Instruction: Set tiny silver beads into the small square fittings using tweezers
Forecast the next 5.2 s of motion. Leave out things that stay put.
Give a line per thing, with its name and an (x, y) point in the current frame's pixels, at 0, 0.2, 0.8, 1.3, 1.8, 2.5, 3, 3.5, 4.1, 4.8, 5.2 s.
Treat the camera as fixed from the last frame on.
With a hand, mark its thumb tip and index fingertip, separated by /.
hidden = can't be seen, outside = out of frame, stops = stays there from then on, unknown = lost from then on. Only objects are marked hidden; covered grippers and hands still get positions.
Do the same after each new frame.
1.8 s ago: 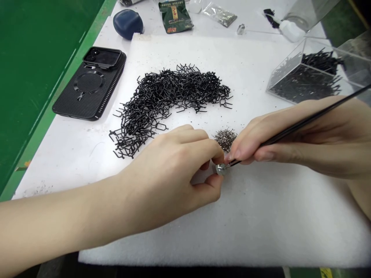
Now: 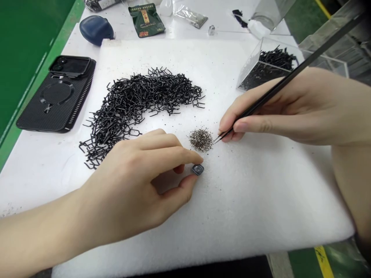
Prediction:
black tweezers: (284, 83) (281, 84) (279, 83) (265, 105) (248, 124) (244, 118) (266, 93) (260, 112) (249, 124) (271, 153) (278, 161)
small square silver fitting: (198, 169) (198, 171) (197, 171) (197, 171) (198, 172) (198, 172) (197, 171) (197, 172) (197, 171) (197, 172) (193, 175)
left hand: (185, 166)/(202, 170) (184, 167)/(193, 174) (184, 169)/(193, 174) (187, 169)/(194, 173) (189, 170)/(192, 176) (189, 168)/(193, 174) (187, 169)/(192, 175) (187, 170)/(193, 174) (189, 170)/(191, 176) (187, 171)/(193, 176) (183, 184)/(189, 183)
right hand: (225, 133)/(217, 139) (225, 134)/(217, 140) (223, 132)/(216, 136) (213, 162)/(212, 169) (211, 168)/(206, 170) (212, 159)/(210, 166) (221, 149)/(216, 152) (215, 164)/(215, 172) (208, 167)/(205, 172) unknown

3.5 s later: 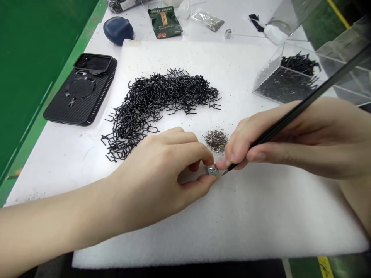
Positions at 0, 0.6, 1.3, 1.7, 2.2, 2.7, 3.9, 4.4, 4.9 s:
black tweezers: (296, 112) (283, 123) (293, 154) (296, 164) stops
small square silver fitting: (212, 170) (212, 170) (212, 170) (210, 173) (212, 165) (211, 146) (208, 117) stops
small bent black piece: hidden hidden hidden hidden (213, 106) (241, 97) (240, 104) (231, 111) (226, 112)
left hand: (202, 168)/(207, 172) (204, 168)/(205, 174) (202, 168)/(207, 174) (200, 180)/(206, 179) (204, 177)/(211, 170) (216, 162)/(226, 149) (224, 134)/(215, 104) (235, 134)/(211, 108) (241, 135)/(215, 108)
right hand: (236, 162)/(236, 170) (228, 165)/(226, 169) unknown

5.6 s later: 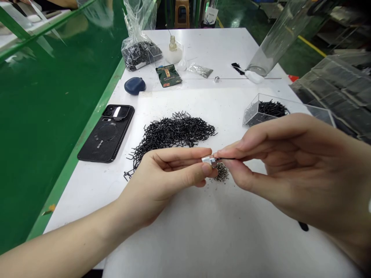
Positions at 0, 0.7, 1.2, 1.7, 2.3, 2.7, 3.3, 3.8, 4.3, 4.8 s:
small square silver fitting: (209, 161) (209, 161) (211, 161) (213, 165) (212, 165) (213, 164) (214, 163) (211, 161) (220, 189) (231, 221)
small bent black piece: (224, 159) (225, 159) (227, 158) (227, 164) (227, 164) (229, 163) (230, 160) (234, 156) (245, 138) (240, 144)
left hand: (235, 173)/(215, 154) (238, 168)/(217, 154) (237, 172)/(216, 156) (244, 170)/(216, 158) (241, 171)/(217, 161) (238, 177)/(217, 159) (242, 169)/(217, 157) (239, 168)/(218, 154) (228, 221)/(235, 235) (218, 203)/(264, 157)
right hand: (221, 160)/(242, 159) (221, 161)/(239, 159) (224, 161)/(241, 159) (224, 165)/(238, 163) (225, 164)/(237, 165) (224, 161)/(237, 160) (223, 162)/(239, 160) (225, 158)/(251, 150) (231, 144)/(265, 127) (224, 150)/(260, 136)

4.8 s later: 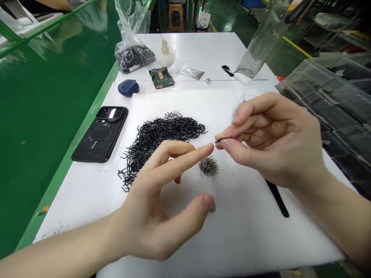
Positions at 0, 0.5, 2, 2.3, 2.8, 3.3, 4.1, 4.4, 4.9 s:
black tweezers: (274, 190) (274, 190) (274, 190) (274, 190) (274, 190) (274, 190) (292, 128) (271, 143) (259, 144)
small square silver fitting: (212, 207) (212, 207) (212, 207) (212, 207) (219, 204) (216, 206) (212, 194) (210, 192) (209, 192)
small bent black piece: (223, 140) (224, 140) (201, 166) (201, 166) (263, 92) hidden hidden hidden hidden
left hand: (205, 195)/(237, 148) (194, 175)/(230, 144) (209, 173)/(217, 166) (210, 172)/(215, 166) (209, 202)/(238, 213) (204, 201)/(220, 212) (204, 192)/(211, 197) (201, 189)/(207, 198) (201, 190)/(206, 198)
right hand: (210, 146)/(238, 131) (208, 150)/(238, 132) (196, 187)/(207, 143) (197, 185)/(205, 142) (262, 94)/(266, 92) (266, 147)/(274, 142) (242, 135)/(232, 146) (223, 162)/(219, 163) (221, 165)/(221, 167)

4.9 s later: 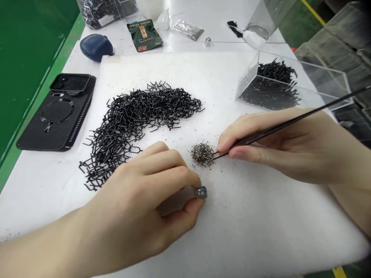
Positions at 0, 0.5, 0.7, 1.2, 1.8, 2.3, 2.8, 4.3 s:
black tweezers: (287, 124) (285, 126) (287, 122) (274, 150) (269, 156) (271, 152) (271, 153) (287, 122)
left hand: (191, 187)/(198, 196) (191, 185)/(198, 196) (190, 183)/(196, 194) (197, 184)/(202, 189) (197, 185)/(201, 190) (197, 185)/(202, 189) (196, 186)/(201, 191) (192, 182)/(200, 182)
right hand: (219, 155)/(219, 158) (218, 155)/(220, 158) (222, 150)/(223, 154) (214, 188)/(219, 193) (220, 191)/(218, 196) (220, 183)/(218, 192) (226, 188)/(220, 195) (224, 158)/(228, 155)

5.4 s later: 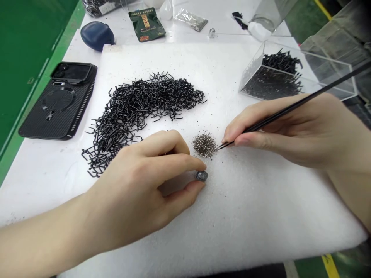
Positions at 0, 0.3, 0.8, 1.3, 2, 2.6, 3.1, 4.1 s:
black tweezers: (290, 108) (291, 106) (274, 136) (270, 139) (283, 110) (291, 108) (285, 124) (269, 141)
left hand: (190, 171)/(205, 175) (192, 170)/(201, 175) (196, 173)/(205, 175) (198, 172)/(206, 175) (196, 172)/(199, 175) (191, 172)/(205, 175) (196, 172)/(207, 173) (197, 172)/(204, 180)
right hand: (224, 146)/(225, 146) (227, 142)/(230, 144) (215, 174)/(222, 177) (216, 178)/(222, 179) (223, 139)/(231, 146) (226, 146)/(229, 150) (227, 160)/(231, 164) (221, 177)/(221, 179)

